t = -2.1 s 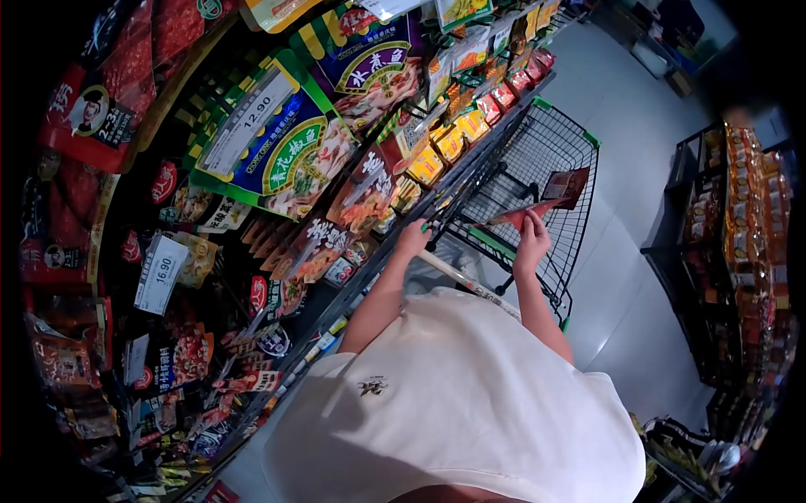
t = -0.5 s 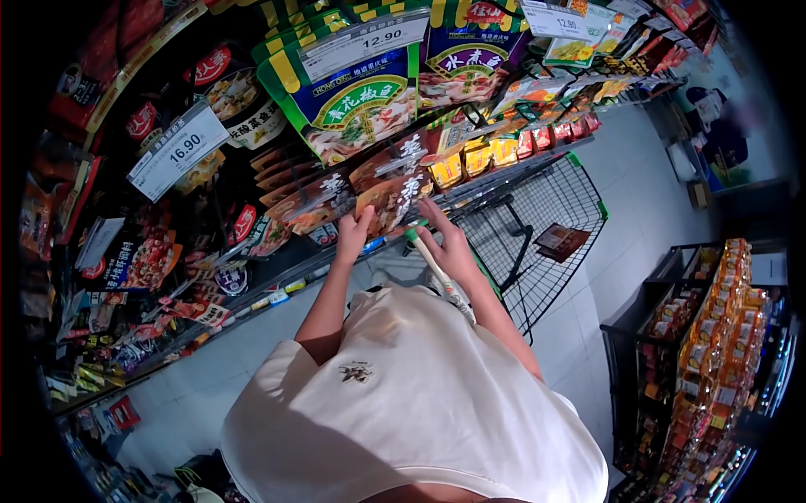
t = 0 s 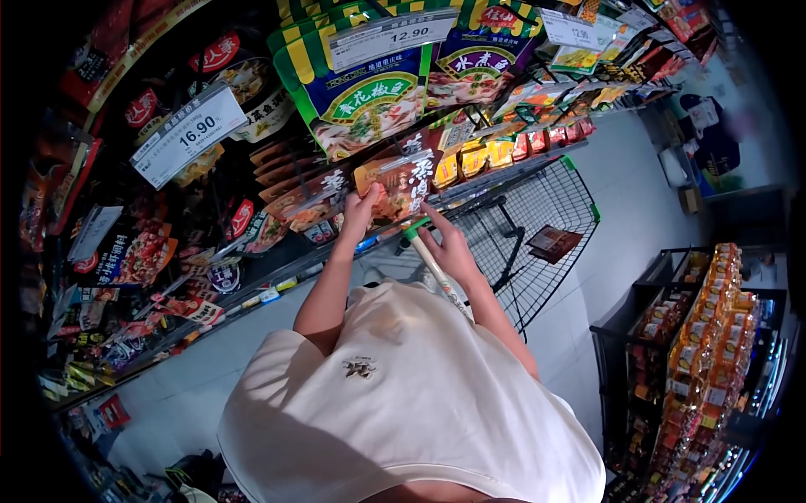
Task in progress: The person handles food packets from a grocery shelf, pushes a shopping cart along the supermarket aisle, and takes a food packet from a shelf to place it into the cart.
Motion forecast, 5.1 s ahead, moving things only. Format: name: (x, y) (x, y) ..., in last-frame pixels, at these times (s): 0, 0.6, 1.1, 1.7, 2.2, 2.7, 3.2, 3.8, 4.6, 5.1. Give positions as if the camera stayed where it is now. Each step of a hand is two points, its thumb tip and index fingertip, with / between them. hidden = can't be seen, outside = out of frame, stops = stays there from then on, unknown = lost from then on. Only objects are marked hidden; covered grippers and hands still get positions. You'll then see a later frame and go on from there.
black wire shopping cart with green trim: (516, 245) (516, 245) (516, 245) (528, 243) (549, 242) (551, 235) (554, 226) (547, 223) (545, 224) (541, 220)
orange-brown steamed meat seasoning packet: (395, 186) (395, 178) (393, 172) stops
orange-brown steamed meat seasoning packet: (554, 244) (554, 244) (554, 244) (554, 244) (554, 244) (554, 244) (555, 242) (552, 242) (500, 234) (481, 220)
left hand: (375, 185)/(381, 187) (373, 182)/(379, 179) (373, 178)/(378, 179) (362, 203)/(369, 202) (435, 214)/(433, 210) (440, 218)/(433, 212) stops
right hand: (421, 230)/(424, 205) (412, 223)/(409, 188) (405, 219)/(401, 185) (481, 265)/(491, 260) (485, 281)/(486, 280) (515, 272)/(518, 275) (555, 256)/(557, 261) (556, 253)/(550, 256) (499, 233)/(510, 229) (474, 218)/(472, 224)

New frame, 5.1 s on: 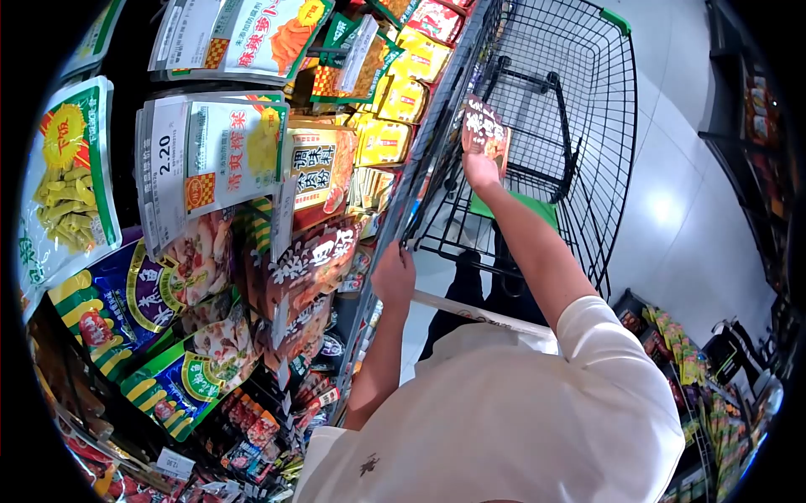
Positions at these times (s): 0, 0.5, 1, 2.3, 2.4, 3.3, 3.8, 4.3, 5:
black wire shopping cart with green trim: (526, 145) (526, 146) (531, 153) (559, 234) stops
orange-brown steamed meat seasoning packet: (485, 133) (483, 143) (509, 147) (365, 205) (368, 195) (382, 218) (382, 228) (512, 232) (518, 249)
left hand: (404, 250)/(399, 243) (403, 250)/(398, 243) (400, 249)/(395, 242) (304, 354)/(324, 304) (296, 380)/(320, 320) (289, 360)/(312, 315) (274, 390)/(293, 343) (427, 389)/(461, 360) (423, 379)/(452, 346)
right hand: (464, 158)/(471, 162) (463, 171)/(468, 161) (513, 175)/(516, 178) (474, 326)/(520, 279) (462, 348)/(470, 289) (429, 385)/(426, 352) (425, 391)/(421, 366) (481, 343)/(471, 323) (480, 339)/(475, 312)

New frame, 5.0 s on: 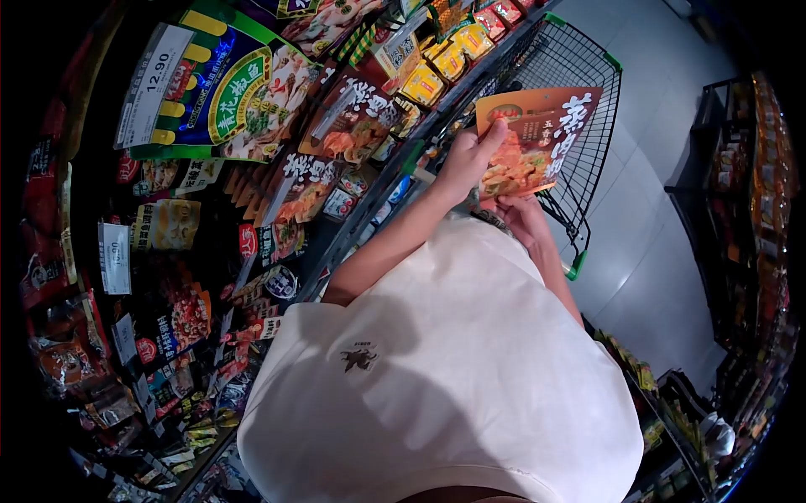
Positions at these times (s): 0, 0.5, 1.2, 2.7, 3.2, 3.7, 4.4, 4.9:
orange-brown steamed meat seasoning packet: (534, 141) (505, 127) (355, 175) (364, 169) (369, 170) (351, 134) (346, 131) (346, 128)
left hand: (502, 122)/(512, 129) (475, 127)/(488, 134) (332, 183)/(341, 183) (343, 167)/(357, 174) (351, 172)/(362, 169) (325, 142)/(330, 140) stops
right hand: (502, 197)/(499, 177) (496, 177)/(487, 166) (467, 178)/(459, 171) (470, 177)/(463, 169) (450, 173)/(443, 163) (389, 157)/(375, 134) (375, 152)/(344, 118) (368, 153)/(340, 119)

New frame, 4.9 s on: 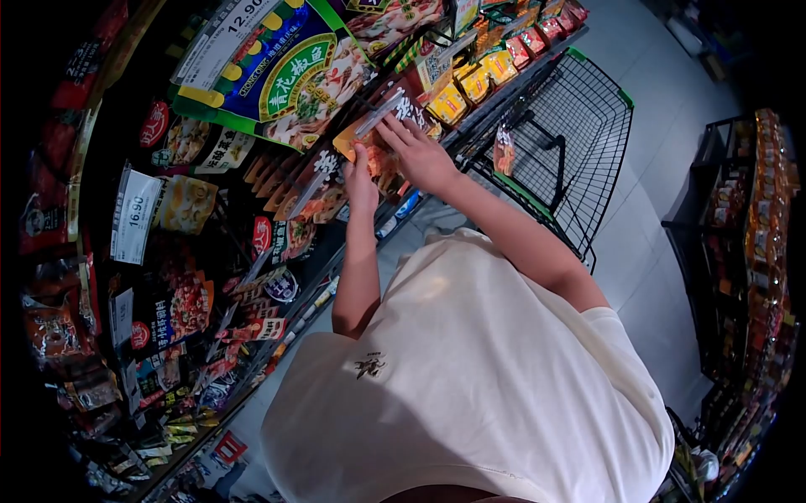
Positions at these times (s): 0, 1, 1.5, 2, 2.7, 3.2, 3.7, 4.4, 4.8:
orange-brown steamed meat seasoning packet: (504, 151) (504, 151) (504, 151) (504, 151) (506, 146) (508, 144) (540, 142) (530, 110) (406, 186)
left hand: (355, 144)/(366, 140) (364, 153)/(378, 160) (370, 166)/(381, 175) (388, 207)/(391, 209) (392, 285)/(395, 286) (394, 297)/(395, 297) (403, 267)/(403, 267) (422, 184)/(416, 164) (405, 207)/(398, 174)
right hand: (401, 160)/(380, 122) (411, 157)/(387, 125) (497, 172)/(497, 155) (522, 186)/(524, 187) (493, 163)/(501, 171) (500, 162)/(502, 166) (546, 141)/(545, 145) (561, 101)/(547, 109) (410, 180)/(410, 194)

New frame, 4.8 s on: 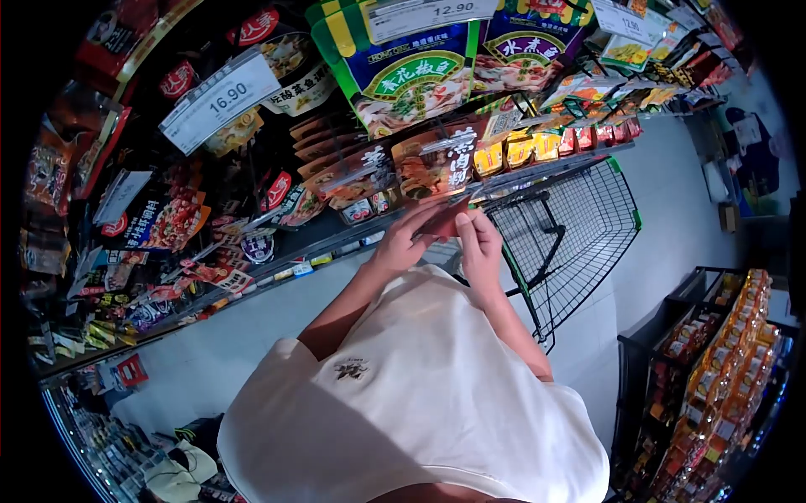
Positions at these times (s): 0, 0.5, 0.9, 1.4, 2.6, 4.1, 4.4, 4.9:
black wire shopping cart with green trim: (560, 245) (560, 245) (560, 245) (560, 245) (560, 245) (554, 239) (551, 245) (537, 258)
orange-brown steamed meat seasoning packet: (443, 216) (370, 218) (349, 206) (351, 200) (348, 189) (357, 184) stops
left hand: (432, 233)/(443, 203) (350, 224)/(356, 223) (325, 205)/(335, 204) (329, 202)/(340, 200) (323, 187)/(335, 184) (326, 282)/(327, 280) (337, 303)/(338, 297) (363, 339)/(364, 328)
right hand: (459, 215)/(451, 226) (364, 239)/(366, 221) (367, 225)/(359, 191) (372, 225)/(361, 188) (365, 213)/(351, 178) (458, 311)/(449, 302) (448, 308)/(444, 311) (443, 318)/(449, 303)

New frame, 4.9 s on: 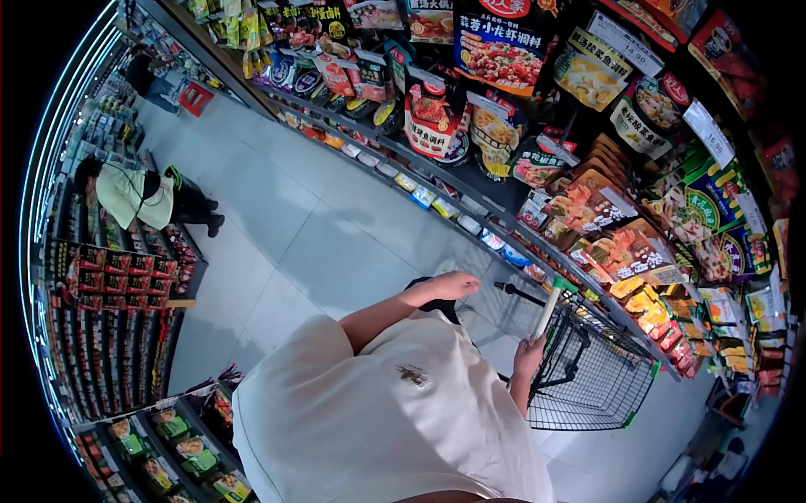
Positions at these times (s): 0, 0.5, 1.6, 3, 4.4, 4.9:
black wire shopping cart with green trim: (589, 371) (563, 359) (528, 373) (478, 399) (372, 344) (345, 306)
left hand: (477, 289)/(479, 283) (456, 275)/(463, 273) (493, 286)/(503, 285) (444, 275)/(454, 277) (366, 224)/(375, 228) (344, 198)/(352, 202)
right hand: (527, 338)/(539, 333) (503, 364)/(512, 365) (422, 387)/(433, 396) (382, 385)/(391, 390) (305, 326)/(311, 333) (283, 297)/(288, 304)

